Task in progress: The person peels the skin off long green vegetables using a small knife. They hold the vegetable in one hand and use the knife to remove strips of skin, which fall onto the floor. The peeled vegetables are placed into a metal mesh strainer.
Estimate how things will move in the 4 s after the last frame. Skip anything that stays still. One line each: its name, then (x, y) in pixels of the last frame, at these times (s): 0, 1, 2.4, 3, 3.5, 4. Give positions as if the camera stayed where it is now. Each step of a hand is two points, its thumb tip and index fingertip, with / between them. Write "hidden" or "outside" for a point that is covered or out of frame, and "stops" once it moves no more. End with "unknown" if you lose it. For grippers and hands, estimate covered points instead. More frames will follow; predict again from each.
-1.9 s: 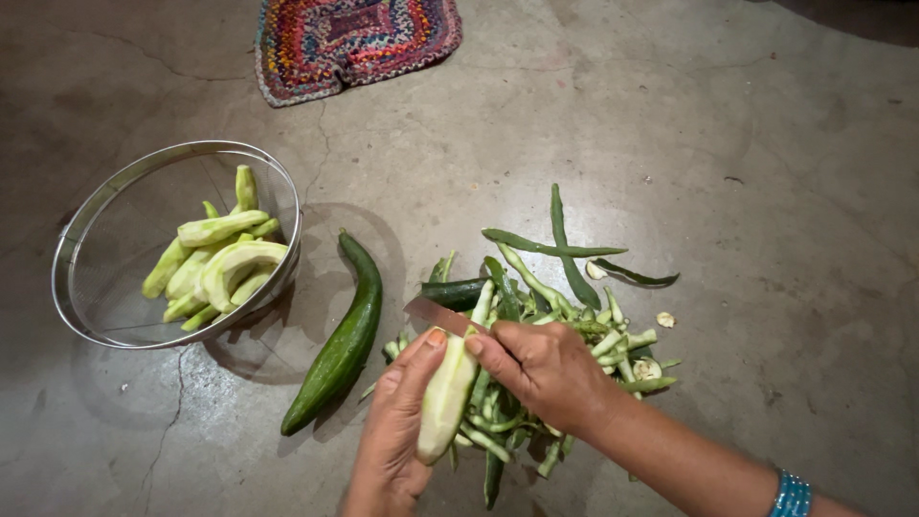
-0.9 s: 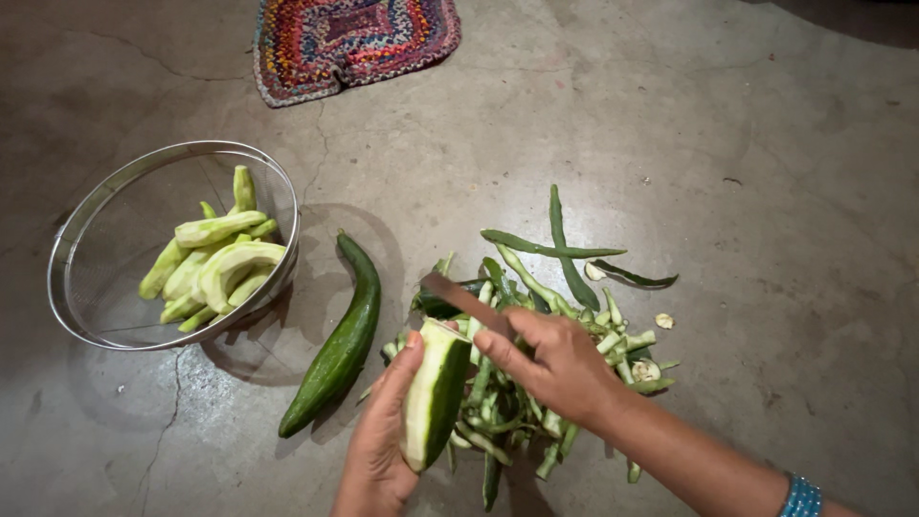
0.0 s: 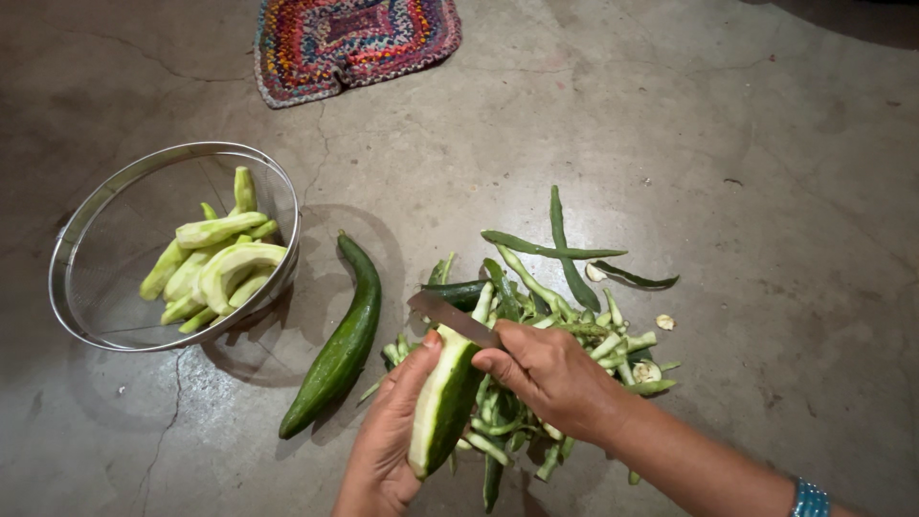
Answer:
small knife with green handle: (462, 323) (448, 333) (429, 380) (425, 403) (421, 422) (423, 422)
thick pale gourd piece: (444, 401) (451, 403) (449, 392) (448, 387) (443, 388) (440, 376)
left hand: (432, 344)/(453, 345) (434, 348)/(455, 344) (426, 328)/(459, 341) (421, 335)/(448, 336) (413, 334)/(438, 339) (403, 332)/(439, 336)
right hand: (480, 357)/(500, 363) (472, 372)/(496, 376) (461, 415)/(495, 418) (460, 429)/(490, 435) (458, 442)/(486, 443) (455, 454)/(462, 386)

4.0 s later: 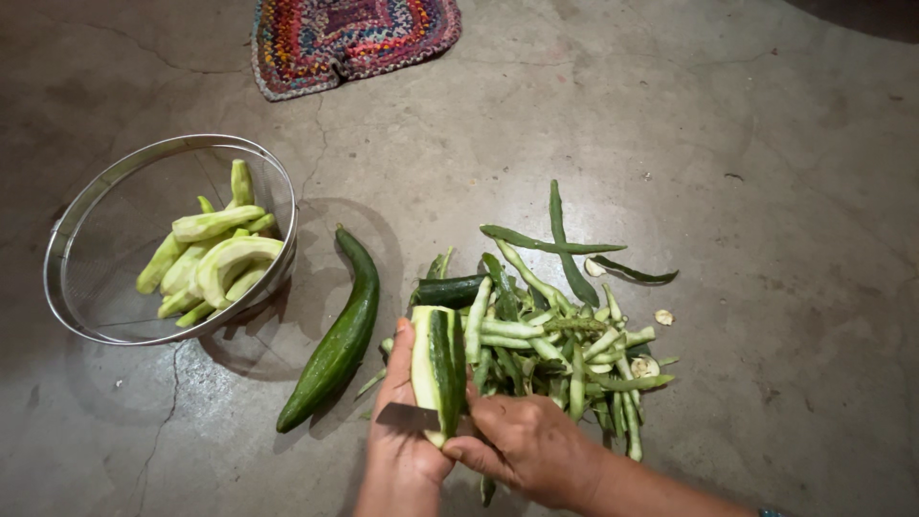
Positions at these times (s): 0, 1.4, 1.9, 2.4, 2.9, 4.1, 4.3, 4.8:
small knife with green handle: (421, 419) (465, 308) (463, 312) (460, 322) (446, 342) (438, 380) (434, 398) (433, 398)
thick pale gourd piece: (438, 373) (435, 391) (445, 398) (447, 401) (447, 399) (452, 397) (451, 394) (448, 387)
left hand: (401, 329)/(437, 333) (410, 336)/(448, 342) (428, 336)/(466, 355) (431, 341)/(464, 360) (428, 343)/(472, 335) (435, 333)/(467, 341) (431, 337)/(457, 337) (425, 334)/(445, 343)
right hand: (452, 452)/(460, 384) (476, 342)/(488, 359) (478, 351)/(496, 356) (480, 361)/(486, 360) (476, 369)/(492, 382) (471, 416)/(492, 423) (469, 420)/(484, 428) (467, 432)/(467, 427)

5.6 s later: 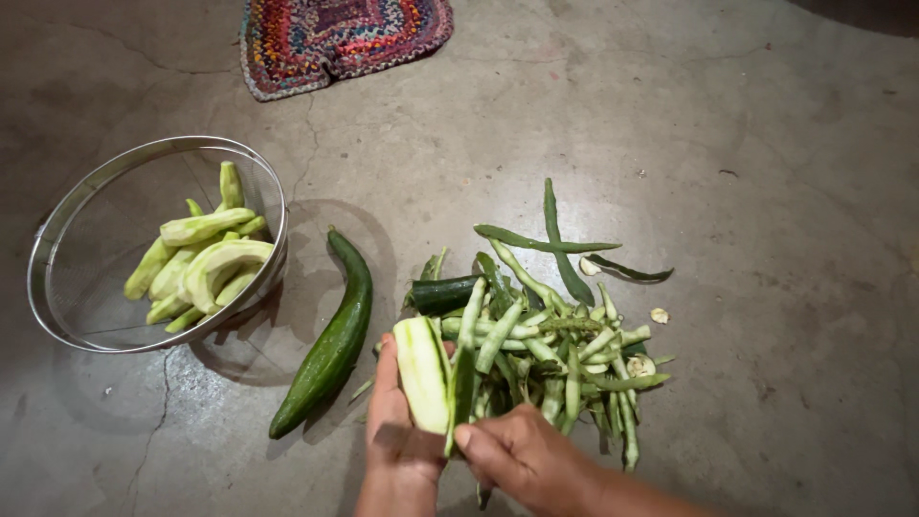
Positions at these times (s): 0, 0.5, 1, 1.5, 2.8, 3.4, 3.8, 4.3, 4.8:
small knife with green handle: (419, 444) (456, 326) (460, 319) (446, 345) (431, 392) (419, 433) (461, 354) (438, 377) (430, 418)
thick pale gourd piece: (424, 376) (431, 395) (440, 405) (444, 410) (440, 402) (437, 383) (428, 367) stops
left hand: (384, 341)/(429, 339) (400, 331)/(440, 345) (421, 337)/(459, 352) (428, 339)/(483, 334) (415, 334)/(457, 330) (406, 325)/(451, 343) (398, 333)/(425, 333) (399, 343)/(428, 345) (401, 338)/(437, 340)
right hand: (464, 436)/(492, 476) (476, 357)/(487, 392) (473, 353)/(503, 362) (475, 367)/(486, 384) (457, 433)/(473, 426) (456, 452)/(476, 454) (478, 388)/(494, 414) (457, 414)/(476, 385) (462, 434)/(488, 424)

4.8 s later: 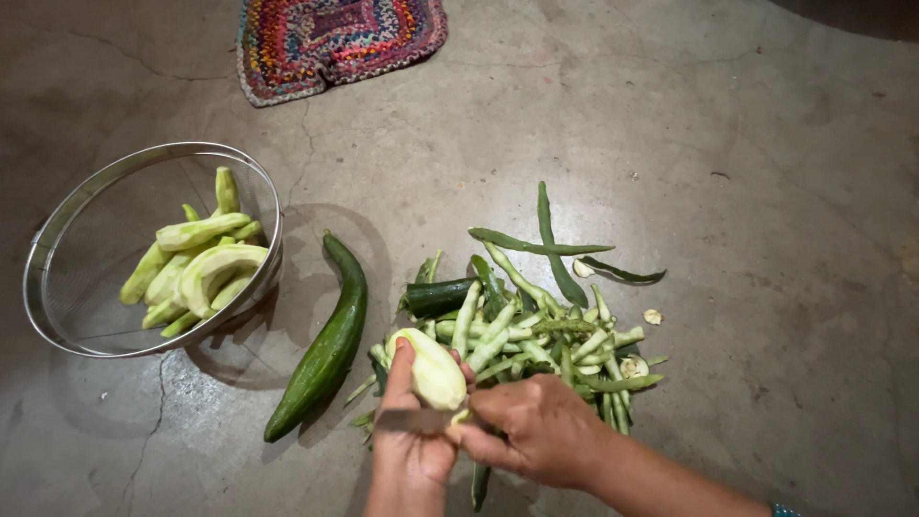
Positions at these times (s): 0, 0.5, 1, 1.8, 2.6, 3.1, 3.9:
small knife with green handle: (427, 421) (488, 310) (502, 291) (314, 236) (375, 235) (425, 289) (436, 233)
thick pale gourd piece: (429, 369) (406, 380) (415, 354) (163, 281) (166, 264) (168, 284) (168, 284)
tapered dark green gourd piece: (438, 297) (438, 297) (438, 297) (438, 297) (438, 297) (433, 308) (439, 267)
left hand: (398, 342)/(433, 343) (343, 334)/(416, 301) (426, 310)/(434, 306) (225, 263)/(231, 250) (238, 259)/(214, 240) (322, 270)/(309, 244) (363, 293)/(352, 255)
right hand: (458, 436)/(485, 426) (517, 320)/(518, 366) (506, 340)/(512, 332) (330, 283)/(339, 274) (383, 272)/(394, 265) (451, 320)/(441, 289) (437, 279)/(450, 248)

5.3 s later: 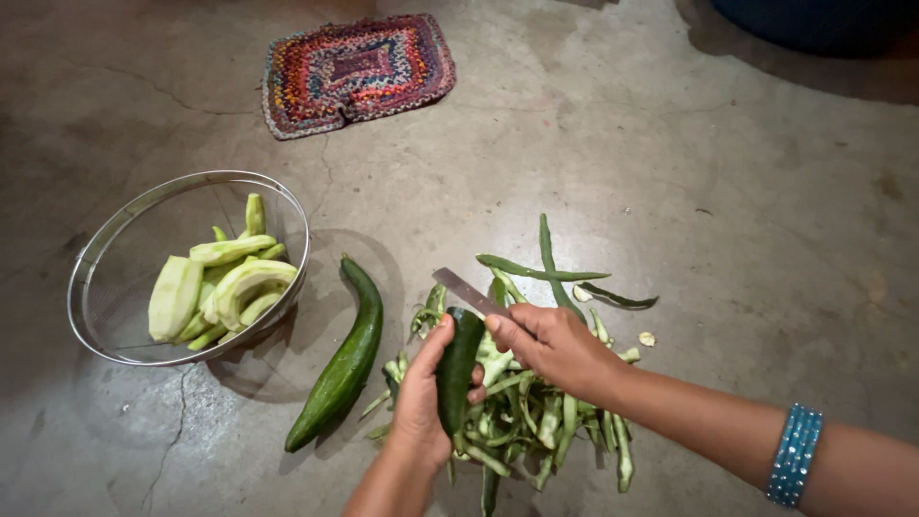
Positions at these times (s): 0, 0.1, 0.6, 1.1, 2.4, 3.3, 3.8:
small knife with green handle: (477, 299) (474, 298) (474, 298) (464, 307) (443, 325) (444, 345) (438, 365)
tapered dark green gourd piece: (458, 368) (461, 373) (467, 379) (462, 386) (452, 398) (455, 386) (457, 387)
left hand: (445, 319)/(465, 328) (448, 323)/(472, 336) (454, 319)/(478, 335) (450, 326)/(474, 340) (433, 337)/(456, 346) (430, 332)/(456, 337) (434, 326)/(463, 339)
right hand: (490, 321)/(503, 348) (492, 325)/(506, 351) (493, 323)/(512, 335) (482, 325)/(495, 350) (469, 352)/(487, 363) (470, 371)/(484, 387) (469, 387)/(489, 405)

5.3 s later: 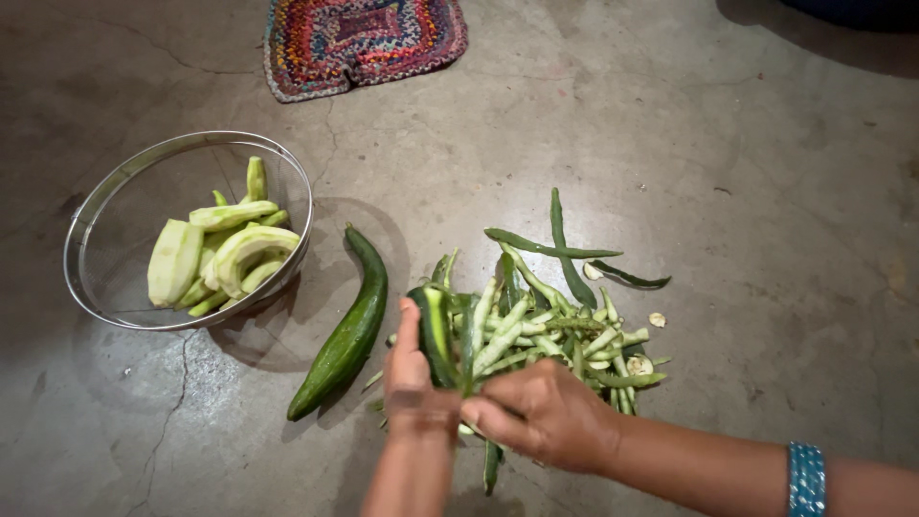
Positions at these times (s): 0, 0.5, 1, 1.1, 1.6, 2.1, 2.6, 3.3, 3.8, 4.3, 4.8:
small knife with green handle: (435, 402) (473, 289) (468, 290) (471, 290) (466, 294) (464, 296) (461, 306) (445, 333) (440, 345) (434, 363) (430, 369)
tapered dark green gourd piece: (437, 339) (436, 360) (456, 369) (461, 369) (464, 374) (465, 372) (467, 368) (468, 345) (461, 345) (457, 348) (449, 345)
left hand: (399, 301)/(437, 314) (402, 304)/(446, 305) (445, 306)/(470, 313) (447, 308)/(472, 314) (447, 309)/(467, 309) (448, 309)/(469, 301) (452, 306)/(477, 301) (447, 276)/(473, 285) (437, 280)/(461, 294) (431, 286)/(455, 306) (418, 285)/(443, 297)
right hand: (471, 411)/(510, 424) (497, 307)/(505, 353) (486, 317)/(503, 335) (492, 317)/(494, 321) (494, 317)/(505, 331) (492, 326)/(508, 348) (489, 340)/(504, 364) (476, 366)/(489, 391) (473, 379)/(475, 405) (468, 388)/(472, 417) (467, 392)/(468, 422)

